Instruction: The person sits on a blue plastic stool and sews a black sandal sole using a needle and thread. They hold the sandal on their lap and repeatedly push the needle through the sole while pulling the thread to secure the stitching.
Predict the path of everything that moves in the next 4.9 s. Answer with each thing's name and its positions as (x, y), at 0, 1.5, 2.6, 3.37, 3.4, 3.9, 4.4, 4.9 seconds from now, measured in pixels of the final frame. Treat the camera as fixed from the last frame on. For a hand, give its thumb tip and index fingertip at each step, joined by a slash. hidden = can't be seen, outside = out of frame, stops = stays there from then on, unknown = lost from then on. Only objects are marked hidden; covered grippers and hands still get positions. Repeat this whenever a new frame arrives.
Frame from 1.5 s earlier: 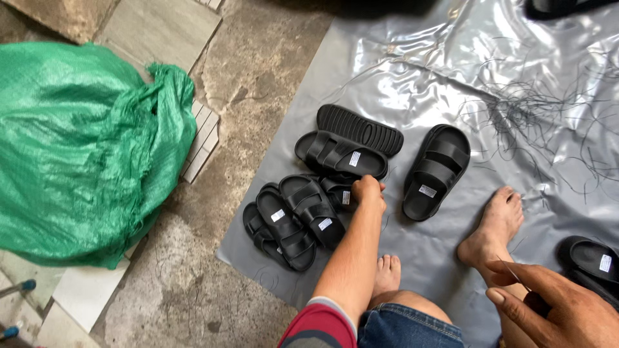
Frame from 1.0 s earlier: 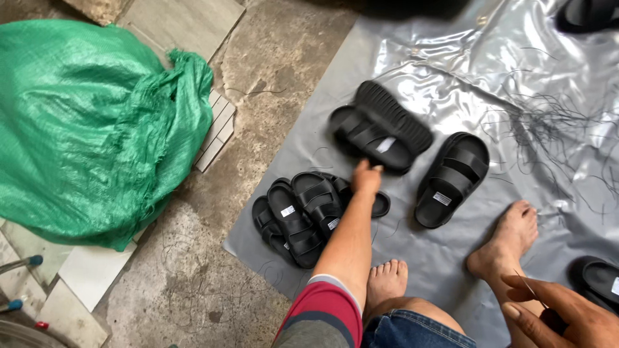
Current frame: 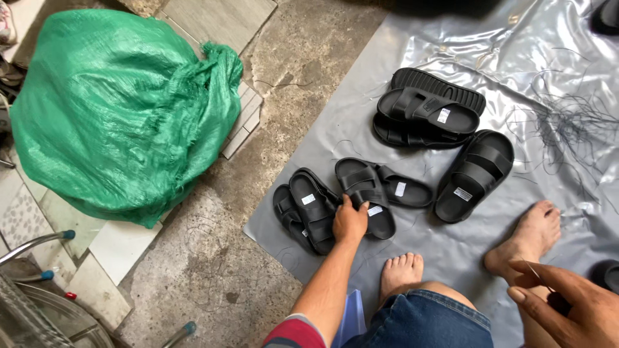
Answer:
black sandal with white stitching: (289, 217) (290, 217) (531, 260) (555, 261) (556, 264) (586, 329) outside outside
black slide sandal: (365, 196) (336, 253) stops
black slide sandal: (398, 188) (398, 188) (398, 188) (393, 178) (395, 177) (397, 243) (387, 325) (387, 325)
sewing needle with dark handle: (551, 295) (556, 296) outside outside outside outside outside outside
left hand: (367, 202)/(344, 195) (289, 229)/(288, 221) (432, 204)/(443, 185) (374, 186)/(379, 179) (372, 188)/(379, 177) (392, 247)/(386, 238) outside outside
right hand: (515, 291)/(512, 263) (524, 298)/(519, 269) (588, 266)/(600, 232) (600, 272)/(618, 231) (602, 272)/outside outside outside outside

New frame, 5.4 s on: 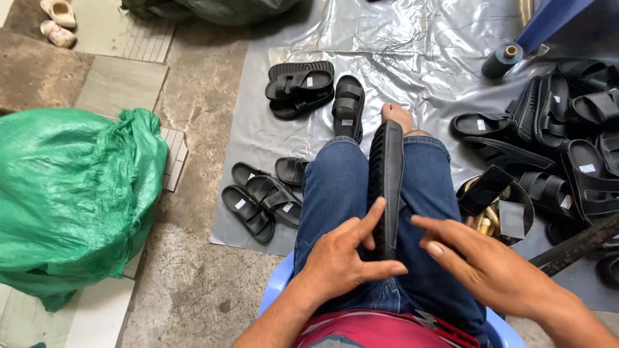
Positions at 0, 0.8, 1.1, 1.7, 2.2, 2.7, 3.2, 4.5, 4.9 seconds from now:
black sandal with white stitching: (386, 190) (385, 191) (385, 190) (383, 185) (382, 184) (376, 182) (376, 182) (387, 190) (383, 192)
sewing needle with dark handle: (408, 239) (404, 248) (406, 245) (414, 243) (409, 240) (409, 244) (410, 248) (404, 245) (455, 254)
white sewing thread: hidden hidden hidden hidden hidden hidden (377, 253) hidden (412, 262)
left hand: (399, 273)/(383, 200) (396, 267)/(389, 220) (397, 266)/(388, 219) (407, 265)/(396, 216) (406, 266)/(396, 217) (313, 261)/(324, 196) (362, 272)/(368, 264) (387, 254)/(390, 231) (376, 253)/(402, 228)
right hand: (431, 248)/(410, 222) (437, 267)/(404, 245) (439, 267)/(403, 242) (433, 260)/(412, 239) (417, 250)/(412, 240) (357, 276)/(347, 217) (414, 227)/(403, 237) (414, 268)/(404, 231) (472, 283)/(426, 245)

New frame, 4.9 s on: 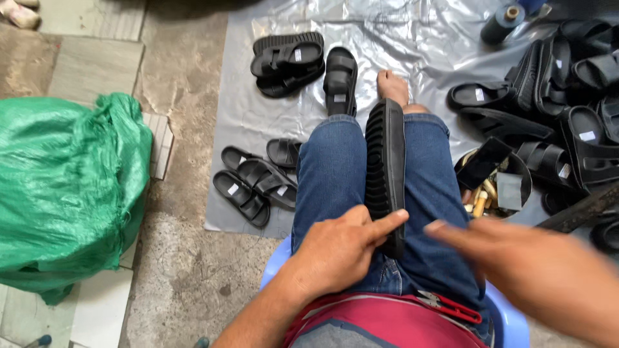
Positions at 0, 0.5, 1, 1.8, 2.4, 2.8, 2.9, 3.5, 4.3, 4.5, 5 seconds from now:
sewing needle with dark handle: (461, 237) (526, 245) (420, 232) hidden hidden hidden (417, 271) (403, 236) (410, 231) stops
white sewing thread: (416, 246) (370, 235) (367, 234) (387, 195) (408, 226) (420, 244) (401, 258) (392, 242) stops
left hand: (379, 240)/(406, 213) (244, 241)/(254, 229) (374, 261)/(350, 195) (366, 252)/(371, 241) (369, 269)/(360, 226) (401, 268)/(384, 215) (396, 265)/(383, 216) (393, 266)/(385, 217) (403, 256)/(395, 204) (403, 256)/(393, 203) (399, 254)/(389, 202)
right hand: (478, 267)/(430, 228) (502, 251)/(521, 256) (423, 246)/(423, 245) (406, 68)/(412, 65) (472, 110)/(484, 112) (454, 245)/(446, 210) (414, 284)/(404, 272) (440, 249)/(402, 231) (434, 244)/(409, 226) (429, 241)/(409, 227) (433, 246)/(408, 227)

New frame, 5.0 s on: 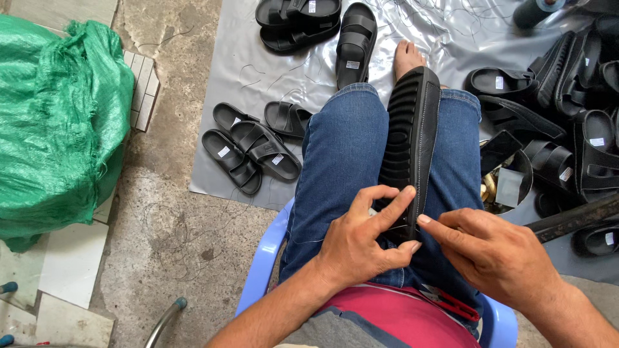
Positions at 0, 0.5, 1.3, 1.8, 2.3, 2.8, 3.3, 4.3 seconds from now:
sewing needle with dark handle: (422, 224) (420, 225) (423, 224) (415, 229) (483, 216) (468, 235) (437, 251) (445, 227)
white sewing thread: (397, 228) (397, 228) (398, 231) (392, 229) (438, 236) (427, 235) (407, 245) (411, 244)
left hand: (410, 246)/(410, 191) (411, 248)/(411, 193) (378, 240)/(382, 231) (378, 224)/(377, 206) (394, 239)/(420, 212) (432, 244)/(437, 232) (407, 263)/(410, 256) (403, 269)/(410, 265)
right hand: (445, 241)/(423, 220) (453, 243)/(422, 218) (443, 243)/(430, 222) (432, 249)/(416, 226) (514, 246)/(477, 205) (442, 242)/(429, 221) (413, 256)/(406, 252) (420, 229)/(417, 215)

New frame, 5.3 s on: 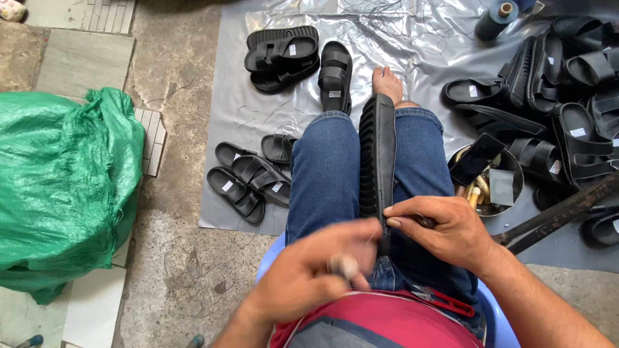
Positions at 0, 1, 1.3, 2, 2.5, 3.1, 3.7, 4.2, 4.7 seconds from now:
sewing needle with dark handle: (418, 220) (396, 228) (396, 227) (397, 226) (395, 221) (395, 227) (443, 224) (403, 231) (411, 229)
white sewing thread: (379, 237) (393, 237) (393, 237) hidden hidden (373, 225) (420, 232) (394, 234) (400, 238)
left hand: (351, 289)/(371, 229) (381, 255)/(374, 204) (379, 250)/(376, 199) (385, 242)/(383, 198) (390, 242)/(381, 194) (359, 228)/(368, 218) (400, 254)/(398, 212) (388, 251)/(389, 244) (368, 261)/(380, 250)
right hand: (394, 223)/(389, 213) (430, 239)/(394, 224) (431, 238)/(393, 224) (425, 239)/(396, 220) (412, 232)/(399, 219) (413, 246)/(396, 224) (476, 247)/(438, 211) (407, 232)/(426, 244) (603, 151)/(579, 135)

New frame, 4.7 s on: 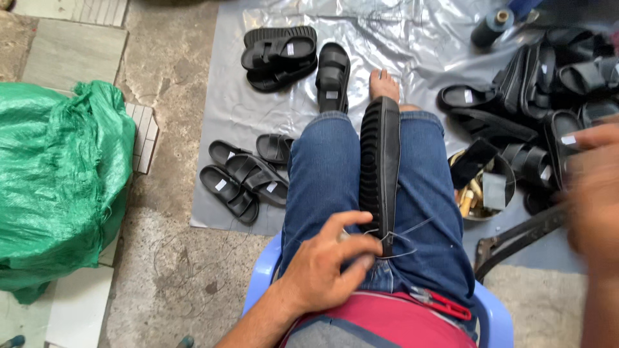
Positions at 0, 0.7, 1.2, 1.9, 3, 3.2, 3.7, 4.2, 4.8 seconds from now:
sewing needle with dark handle: (409, 230) (420, 226) (402, 221) (398, 225) (391, 224) (389, 226) (406, 231) (424, 236) (414, 228)
white sewing thread: (399, 239) (381, 229) (350, 233) hidden (369, 235) (377, 237) (400, 236) stops
left hand: (366, 262)/(378, 251) (379, 268)/(375, 201) (290, 193)/(291, 228) (393, 243)/(385, 193) (335, 260)/(333, 261) (368, 239)/(380, 236) (353, 238)/(385, 212) (385, 235)/(389, 231) (352, 267)/(369, 259)
right hand: (602, 153)/(578, 136) (406, 229)/(400, 224) (432, 238)/(400, 219) (422, 236)/(398, 222) (413, 234)/(392, 218) (407, 242)/(391, 221) (450, 254)/(407, 220) (409, 251)/(398, 244) (433, 228)/(426, 216)

